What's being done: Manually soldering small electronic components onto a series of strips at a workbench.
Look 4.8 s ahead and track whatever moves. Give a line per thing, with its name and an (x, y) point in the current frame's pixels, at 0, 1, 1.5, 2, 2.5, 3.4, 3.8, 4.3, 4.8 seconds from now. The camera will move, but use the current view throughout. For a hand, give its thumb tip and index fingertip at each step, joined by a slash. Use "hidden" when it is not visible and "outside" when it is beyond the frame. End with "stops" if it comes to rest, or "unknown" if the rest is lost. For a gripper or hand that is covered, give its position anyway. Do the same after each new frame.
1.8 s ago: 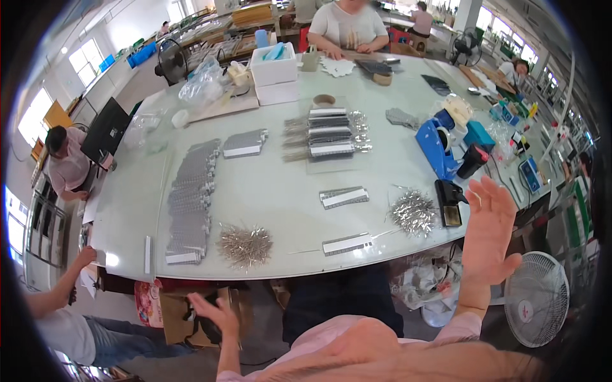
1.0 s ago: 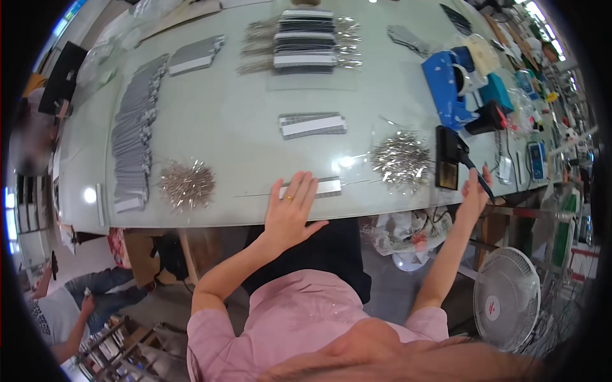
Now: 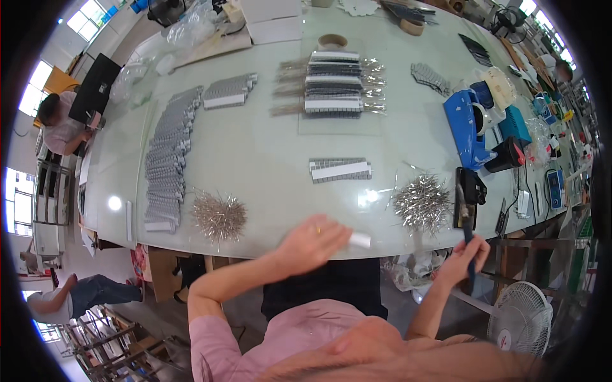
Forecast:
blue-handled soldering iron: (468, 232) (435, 193) (429, 194) (428, 185) (430, 191) (431, 191) (427, 180) (423, 169) (430, 202)
grey and white strip: (340, 171) (346, 166) (349, 172) (345, 207) (335, 225) (339, 230) (343, 235) (341, 232) (339, 229)
left hand: (335, 240)/(348, 227) (346, 188)/(345, 161) (346, 182)/(349, 164) (338, 217)/(341, 197) (331, 234)/(335, 214) (337, 237)/(341, 216) (338, 233)/(343, 212) (336, 232)/(341, 214) (336, 237)/(340, 218)
right hand: (478, 239)/(473, 237) (442, 210)/(442, 209) (438, 205)/(439, 202) (438, 205)/(439, 207) (436, 201)/(436, 199) (438, 197)/(438, 196) (437, 196)/(439, 197) (434, 193)/(435, 191) (435, 200)/(434, 200)

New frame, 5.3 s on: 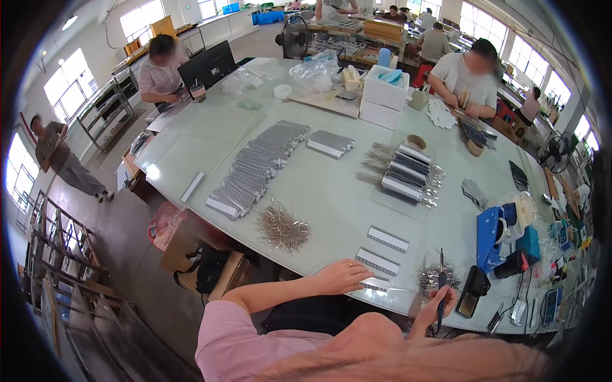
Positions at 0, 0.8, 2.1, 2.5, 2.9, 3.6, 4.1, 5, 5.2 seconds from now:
blue-handled soldering iron: (442, 285) (437, 293) (435, 317) (425, 313) (405, 323) (406, 319) (407, 317) (399, 309) (396, 308)
right hand: (445, 288)/(446, 288) (440, 294)/(443, 293) (433, 327)/(444, 324) (426, 322)/(432, 317) (402, 323)/(409, 322) (404, 317)/(408, 318) (403, 316)/(408, 316) (396, 312)/(403, 310) (396, 310)/(401, 310)

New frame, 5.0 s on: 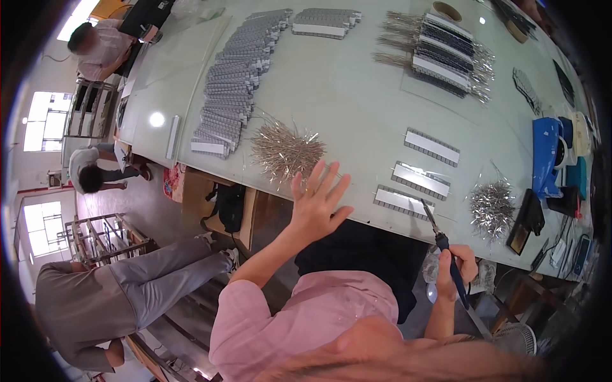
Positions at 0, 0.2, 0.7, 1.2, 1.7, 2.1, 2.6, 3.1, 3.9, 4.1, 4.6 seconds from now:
blue-handled soldering iron: (446, 248) (442, 248) (419, 241) (407, 235) (406, 233) (450, 237) (471, 245) (485, 231) (483, 242) (485, 248) (478, 264)
grey and white strip: (404, 203) (404, 203) (404, 203) (404, 203) (404, 203) (404, 203) (401, 228) (447, 73) (441, 74) stops
grey and white strip: (421, 180) (421, 180) (421, 180) (421, 180) (421, 180) (421, 180) (421, 180) (421, 180) (412, 201) stops
left hand: (348, 207)/(348, 178) (342, 206)/(339, 178) (356, 216)/(358, 189) (358, 217)/(362, 191) (350, 209)/(346, 182) (387, 238)/(391, 206) (393, 236)/(407, 228) (447, 78)/(456, 71) (399, 229)/(415, 204) (457, 225)/(463, 196) (419, 229)/(444, 212)
right hand: (442, 253)/(451, 250) (442, 251)/(448, 251) (414, 245)/(425, 241) (404, 235)/(412, 233) (400, 234)/(408, 231) (452, 242)/(459, 239) (474, 249)/(477, 249) (487, 234)/(487, 235) (485, 241)/(488, 242) (485, 251)/(488, 251) (480, 266)/(483, 266)

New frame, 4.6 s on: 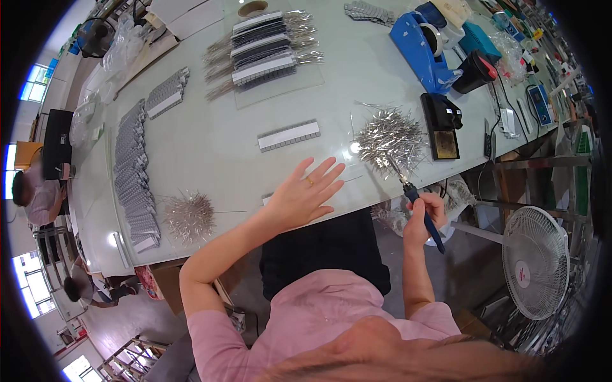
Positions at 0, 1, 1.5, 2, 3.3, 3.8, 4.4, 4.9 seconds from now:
blue-handled soldering iron: (414, 198) (379, 214) (374, 218) (369, 220) (312, 224) (304, 227) (319, 213) (339, 214)
grey and white strip: (287, 194) (300, 194) stops
thin metal lead wire: (229, 212) (229, 212) (229, 212) (229, 212) (261, 206) (262, 206) (246, 210) (246, 210)
left hand: (330, 208)/(342, 179) (311, 227)/(312, 201) unknown
right hand: (418, 199)/(421, 196) (378, 212)/(382, 211) (370, 217)/(378, 214) (365, 222)/(372, 218) (310, 228)/(314, 218) (304, 228)/(305, 221) (312, 216)/(317, 208) (332, 215)/(337, 209)

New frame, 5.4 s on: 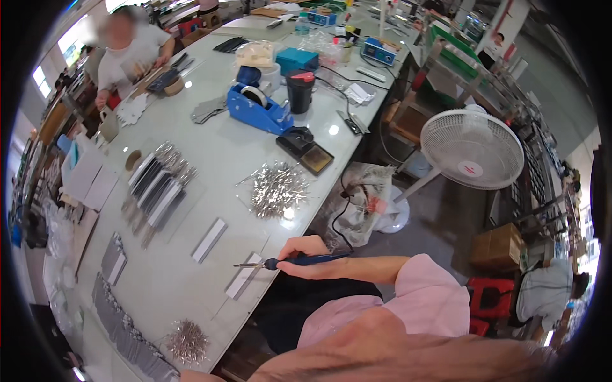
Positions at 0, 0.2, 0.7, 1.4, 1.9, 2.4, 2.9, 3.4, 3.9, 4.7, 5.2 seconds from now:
blue-handled soldering iron: (284, 263) (282, 261) (294, 245) (311, 224) (300, 219) (301, 200) (301, 202) (305, 207) (327, 204) (301, 247) (300, 239)
grey and white strip: (244, 276) (244, 276) (244, 276) (240, 278) (265, 283) (161, 204) stops
grey and white strip: (208, 240) (208, 240) (208, 240) (208, 240) (208, 240) (208, 240) (205, 242) (229, 282) (229, 282) (233, 280) (233, 277)
left hand: (280, 357)/(299, 359) (277, 375)/(298, 377) (281, 305)/(264, 300) (283, 284)/(251, 270) (274, 290)/(267, 277) (163, 209)/(160, 199) (229, 259)/(214, 241) (277, 268)/(254, 251) (269, 260)/(260, 240) (264, 293)/(251, 275) (263, 288)/(249, 270)
right hand: (280, 266)/(283, 260) (278, 264)/(280, 259) (303, 210)/(304, 209) (314, 220)/(313, 219) (303, 217)/(303, 213) (302, 197)/(303, 196) (301, 202)/(302, 197) (307, 205)/(307, 201) (332, 203)/(333, 200) (303, 247)/(303, 241) (299, 237)/(301, 233)

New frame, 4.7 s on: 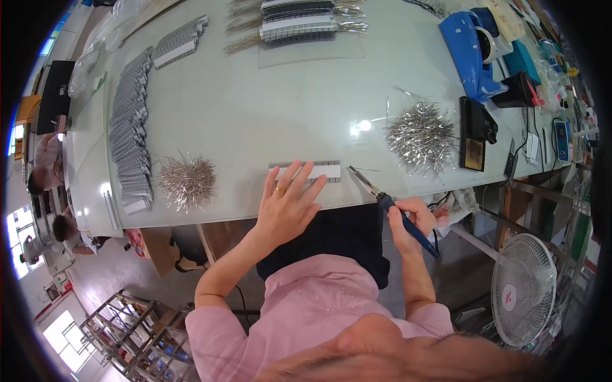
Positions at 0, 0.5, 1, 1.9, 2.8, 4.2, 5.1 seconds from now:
blue-handled soldering iron: (390, 206) (395, 197) (391, 202) (381, 192) (322, 196) (368, 188) (316, 190)
left hand: (314, 204)/(323, 179) (318, 199)/(325, 173) (319, 198)/(327, 173) (269, 192)/(251, 165) (277, 193)/(260, 165) (289, 195)/(273, 166) (282, 197)/(265, 166)
right hand: (391, 208)/(397, 205) (397, 196)/(402, 195) (392, 203)/(399, 200) (385, 195)/(390, 193) (322, 198)/(328, 192) (368, 191)/(375, 188) (314, 192)/(321, 187)

